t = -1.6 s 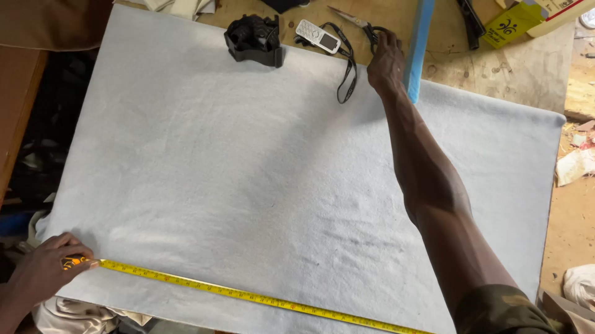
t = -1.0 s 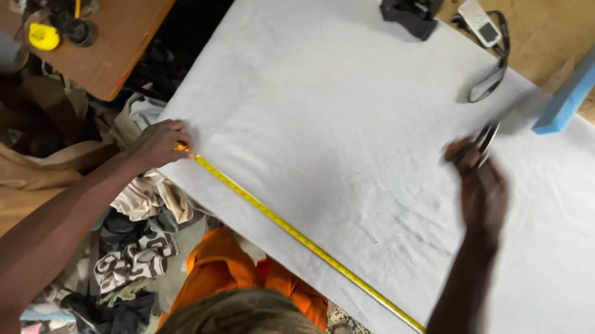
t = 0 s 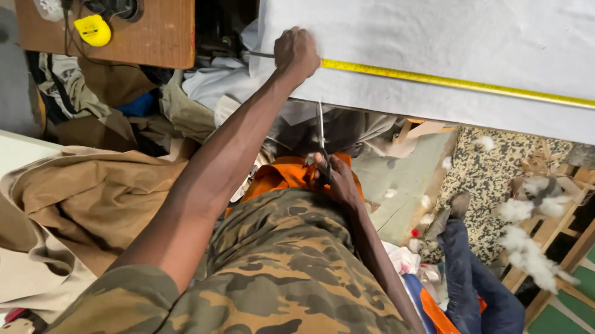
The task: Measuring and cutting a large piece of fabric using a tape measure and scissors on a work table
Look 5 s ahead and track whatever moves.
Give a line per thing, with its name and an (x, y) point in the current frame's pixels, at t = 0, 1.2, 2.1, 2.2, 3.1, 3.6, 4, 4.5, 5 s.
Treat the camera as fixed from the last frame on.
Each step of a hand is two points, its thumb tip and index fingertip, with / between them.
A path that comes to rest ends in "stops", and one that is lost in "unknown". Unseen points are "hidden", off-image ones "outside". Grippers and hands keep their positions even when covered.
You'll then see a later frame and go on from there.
black-handled metal scissors: (322, 147) (338, 149) (315, 144) (316, 142) (317, 128) stops
orange and black tape measure with yellow blade: (309, 61) (300, 71) (310, 74) (310, 75) (310, 78) (312, 78) (311, 79) (311, 80) (314, 68)
left hand: (316, 62)/(307, 53) (308, 79)/(308, 77) (322, 81)/(303, 63) (323, 80)/(300, 56) (319, 80)/(305, 69) (322, 82)/(305, 60) (324, 84)/(303, 66) (322, 84)/(305, 68) (324, 74)/(310, 65)
right hand: (316, 155)/(317, 174) (323, 155)/(322, 166) (309, 150)/(312, 164) (310, 149)/(312, 163) (305, 140)/(311, 148) stops

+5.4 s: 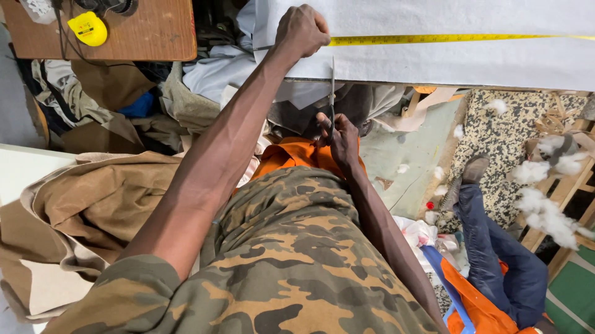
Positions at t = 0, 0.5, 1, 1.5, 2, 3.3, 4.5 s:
orange and black tape measure with yellow blade: (316, 41) (286, 60) (264, 68) (257, 103) (264, 110) (275, 80) (438, 34)
left hand: (324, 40)/(328, 41) (307, 57)/(310, 56) (286, 66)/(286, 66) (277, 98)/(282, 99) (288, 100)/(284, 104) (294, 49)/(274, 44) (314, 28)/(295, 3)

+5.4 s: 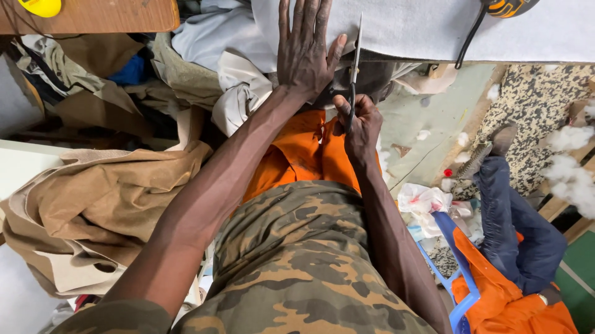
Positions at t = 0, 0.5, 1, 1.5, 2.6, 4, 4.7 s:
black-handled metal scissors: (355, 72) (356, 64) (357, 52) (358, 41) (362, 2) outside outside
right hand: (336, 97)/(347, 114) (340, 86)/(349, 105) (340, 75)/(349, 93) (341, 60)/(350, 83) (340, 19)/(356, 53) outside outside

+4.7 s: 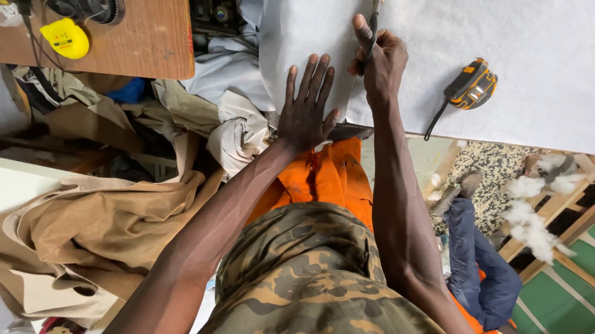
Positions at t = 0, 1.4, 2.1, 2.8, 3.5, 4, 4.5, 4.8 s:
black-handled metal scissors: (373, 22) outside outside outside outside outside outside outside
left hand: (341, 107)/(333, 68) (365, 74)/(348, 28) (367, 72)/(347, 28) (365, 78)/(346, 31) (365, 74)/(346, 27) (364, 74)/(345, 28) (363, 74)/(347, 24) (366, 76)/(349, 30)
right hand: (358, 22)/(366, 48) outside outside outside outside outside outside outside

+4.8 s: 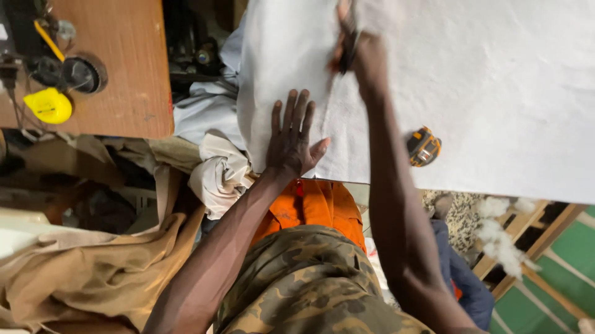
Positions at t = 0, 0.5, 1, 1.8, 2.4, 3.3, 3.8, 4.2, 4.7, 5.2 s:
black-handled metal scissors: (351, 32) (364, 217) (400, 258) (476, 278) (544, 252) outside outside outside outside outside
orange and black tape measure with yellow blade: (422, 147) (422, 147) (422, 147) (422, 147) (406, 129) (483, 167) outside outside (572, 273) outside
left hand: (331, 138)/(313, 103) (331, 154)/(325, 119) (313, 198)/(324, 177) (379, 205)/(373, 210) (419, 132)/(405, 120) (509, 162)/(483, 161) outside outside (564, 259)/(546, 251) (590, 242)/(575, 235)
right hand: (335, 32)/(335, 53) (345, 231)/(353, 237) (380, 266)/(378, 270) (467, 283)/(466, 279) (527, 262)/(517, 270) outside outside outside outside outside

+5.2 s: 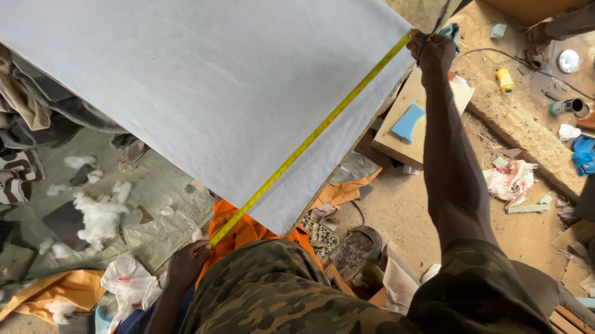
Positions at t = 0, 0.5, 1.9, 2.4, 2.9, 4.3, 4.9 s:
black-handled metal scissors: (435, 28) (419, 35) hidden hidden (400, 5) (264, 208) (269, 206)
orange and black tape measure with yellow blade: (201, 249) (234, 235) (240, 237) (245, 230) (244, 226) (223, 257) (225, 274)
left hand: (209, 247)/(212, 244) (240, 233)/(238, 229) (241, 231)/(245, 228) (247, 224)/(248, 218) (250, 222)/(251, 217) (222, 250)/(223, 241) (224, 265)/(223, 257)
right hand: (415, 31)/(411, 39) (398, 56)/(416, 58) unknown

